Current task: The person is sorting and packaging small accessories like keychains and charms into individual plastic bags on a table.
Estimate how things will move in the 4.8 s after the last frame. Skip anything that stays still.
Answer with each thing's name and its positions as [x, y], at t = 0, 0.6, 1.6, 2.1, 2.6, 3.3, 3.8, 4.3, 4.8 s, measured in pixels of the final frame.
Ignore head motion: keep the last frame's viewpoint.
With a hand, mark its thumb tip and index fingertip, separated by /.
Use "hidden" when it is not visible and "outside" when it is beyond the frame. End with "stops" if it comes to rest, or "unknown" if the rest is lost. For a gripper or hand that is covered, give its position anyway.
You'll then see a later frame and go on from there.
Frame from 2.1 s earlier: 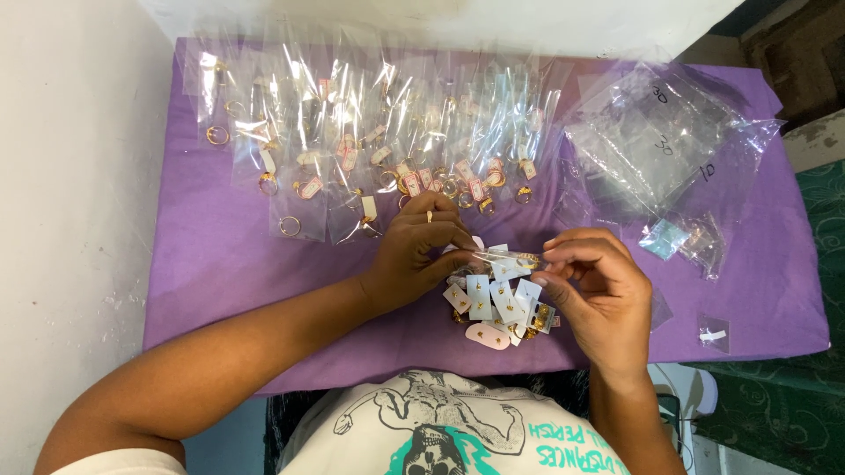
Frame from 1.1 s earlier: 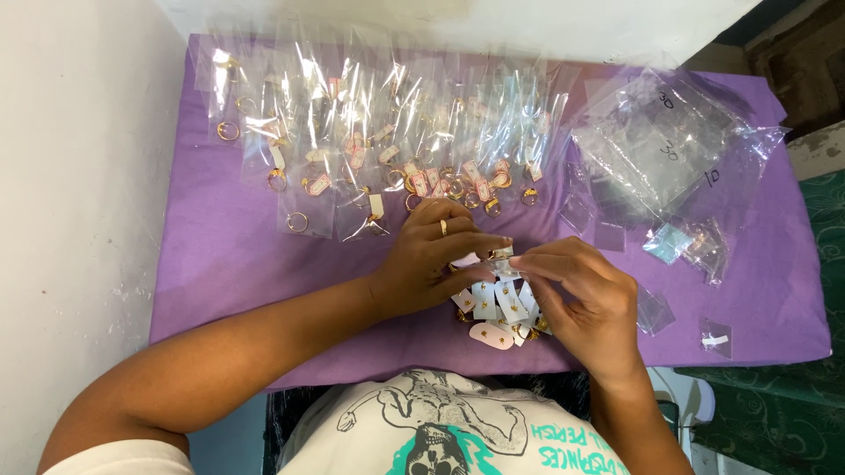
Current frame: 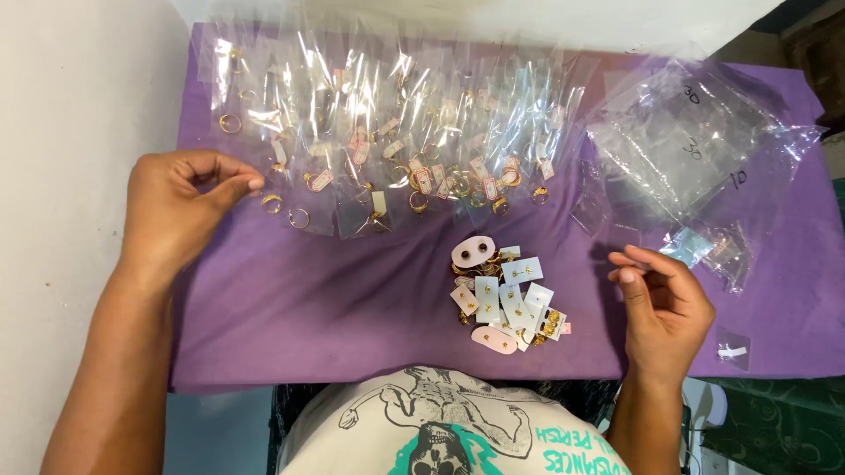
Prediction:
small clear plastic bag: hidden hidden hidden hidden [640, 174] [471, 221] [466, 224] [462, 209] [465, 210]
pink oval card with dark studs: [473, 251] [473, 251] [473, 251] [473, 251] [473, 251] [473, 251] [474, 246] [504, 233] [523, 248]
left hand: [261, 175]/[261, 178] [274, 188]/[241, 136] [444, 230]/[457, 194] [441, 228]/[451, 197] [442, 229]/[454, 198] [445, 235]/[434, 234] [432, 217]/[432, 220] [429, 206]/[427, 211] [432, 208]/[428, 212]
right hand: [625, 265]/[632, 249] [652, 259]/[657, 250] [650, 199]/[667, 150] [604, 203]/[626, 172] [628, 192]/[646, 195] [509, 214]/[500, 213] [486, 251]/[496, 246] [504, 240]/[497, 227] [522, 245]/[531, 244]

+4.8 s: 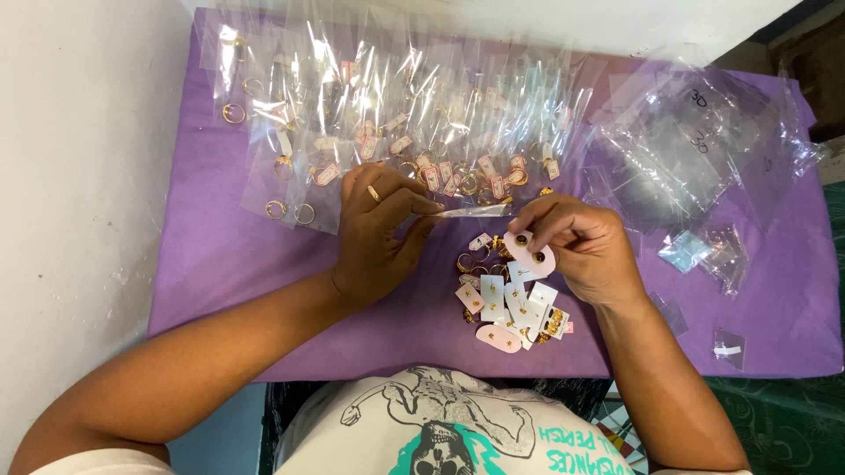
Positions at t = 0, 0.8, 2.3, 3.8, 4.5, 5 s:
small clear plastic bag: [473, 211] [472, 213] [476, 216] [474, 227] [491, 242] [494, 246]
pink oval card with dark studs: [529, 251] [511, 270] [545, 219] [518, 215] [501, 238] [487, 246]
left hand: [440, 208]/[436, 212] [440, 210]/[436, 215] [441, 210]/[446, 210] [454, 223]/[448, 220] [468, 240]/[459, 232] [471, 249]/[463, 238]
right hand: [527, 247]/[536, 246] [510, 266]/[516, 265] [549, 219]/[547, 212] [543, 217]/[543, 210] [513, 233]/[528, 229] [495, 251]/[499, 240]

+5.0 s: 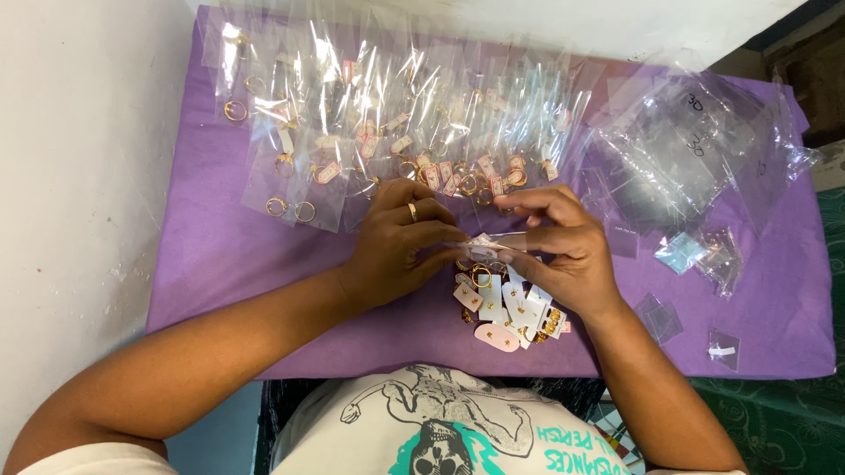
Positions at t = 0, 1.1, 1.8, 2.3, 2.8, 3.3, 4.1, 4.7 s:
small clear plastic bag: [494, 245] [481, 260] [501, 239] [501, 232] [459, 200] [441, 185] [427, 177] [427, 177]
pink oval card with dark studs: [487, 245] [464, 260] [484, 245] [480, 254] [449, 218] [435, 203] [424, 197] [424, 197]
left hand: [471, 248]/[463, 237] [456, 229]/[463, 244] [479, 271]/[466, 239] [467, 253]/[464, 244] [439, 203]/[437, 211] [418, 204]/[414, 191] [452, 246]/[412, 260] [437, 242]/[407, 268]
right hand: [495, 250]/[498, 240] [497, 261]/[478, 267] [515, 239]/[504, 233] [504, 242]/[523, 196] [526, 222]/[541, 178] [537, 210]/[544, 181] [663, 247]/[668, 224] [625, 220]/[630, 212]

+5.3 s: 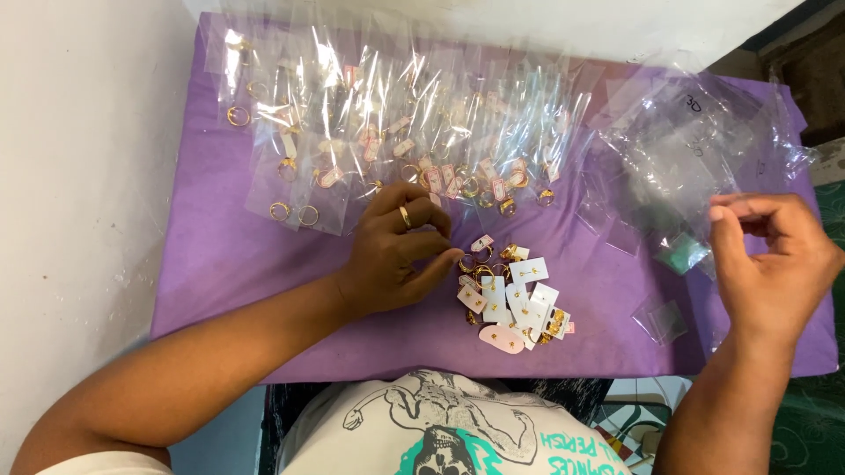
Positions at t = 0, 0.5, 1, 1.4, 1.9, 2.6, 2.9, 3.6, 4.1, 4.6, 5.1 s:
small clear plastic bag: [687, 198] [495, 253] [499, 242] [485, 224] [487, 219] [476, 214] [466, 201] [475, 207] [476, 208] [480, 209] [483, 213]
pink card with gold flower earrings: [471, 298] [471, 298] [471, 298] [471, 298] [472, 295] [468, 289] [485, 290] [451, 289] [461, 302] [502, 311] [532, 327]
left hand: [464, 246]/[443, 253] [480, 282]/[480, 219] [459, 233]/[458, 230] [456, 221]/[450, 224] [450, 216]/[447, 221] [439, 216]/[442, 216] [430, 213]/[442, 208] [445, 211]/[445, 217] [447, 210]/[447, 218] [451, 216]/[451, 212] [455, 223]/[449, 225]
right hand: [719, 206]/[723, 212] [545, 269]/[535, 270] [537, 256]/[547, 255] [514, 262]/[514, 261] [469, 305]/[473, 286] [465, 302]/[462, 285] [513, 299]/[506, 293] [459, 295]/[458, 276] [463, 310]/[468, 288] [500, 338]/[514, 313] [545, 345]/[557, 315]

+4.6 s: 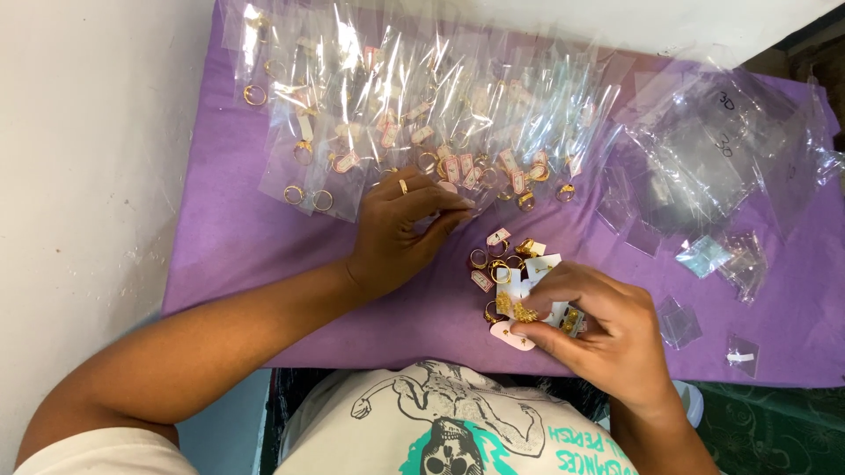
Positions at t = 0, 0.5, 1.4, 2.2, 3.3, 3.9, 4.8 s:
small clear plastic bag: [498, 203] [501, 208] [499, 209] [493, 240] [497, 252] stops
pink card with gold flower earrings: [516, 309] [547, 327] [547, 305] [583, 268] [560, 271] stops
left hand: [466, 209]/[467, 204] [471, 216]/[465, 218] [473, 216]/[469, 210] [464, 221]/[475, 220] [476, 236]/[483, 229] [472, 230]/[478, 235] [478, 236]/[487, 236]
right hand: [512, 336]/[528, 311] [559, 347]/[574, 316] [554, 308]/[561, 311] [590, 279]/[602, 268] [568, 275]/[576, 271] [571, 279]/[578, 271] [566, 281]/[576, 272]

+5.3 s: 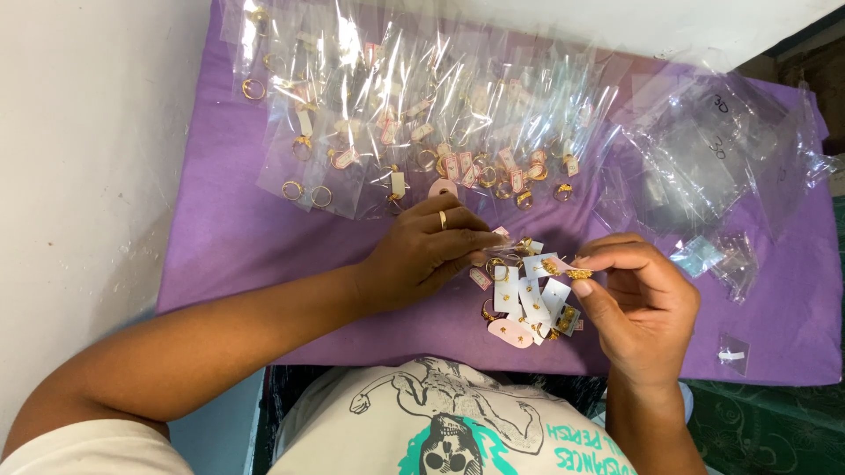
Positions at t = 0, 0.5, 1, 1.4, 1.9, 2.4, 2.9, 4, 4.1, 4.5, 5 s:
small clear plastic bag: [507, 251] [512, 261] [510, 264] [503, 261] [508, 261] [516, 255] [511, 265] [505, 274] [503, 274] [502, 275] [486, 220]
pink card with gold flower earrings: [565, 268] [536, 273] [512, 270] [499, 263] [511, 267] [507, 262] [495, 265] [490, 277] [488, 279] [494, 279] [479, 241]
left hand: [484, 253]/[503, 237] [488, 266]/[504, 246] [489, 266]/[505, 246] [487, 263]/[505, 243] [492, 272]/[500, 240] [486, 254]/[481, 252] [490, 274]/[495, 254] [492, 269]/[481, 267] [492, 271]/[479, 270] [495, 268]/[487, 263] [458, 214]/[463, 214]
right hand: [577, 275]/[585, 268] [547, 278]/[547, 267] [538, 285]/[528, 273] [512, 307]/[494, 270] [555, 274]/[543, 275] [543, 284]/[545, 273] [529, 289]/[510, 281] [515, 289]/[514, 285] [513, 291]/[516, 287] [527, 280]/[520, 273] [631, 210]/[647, 186]

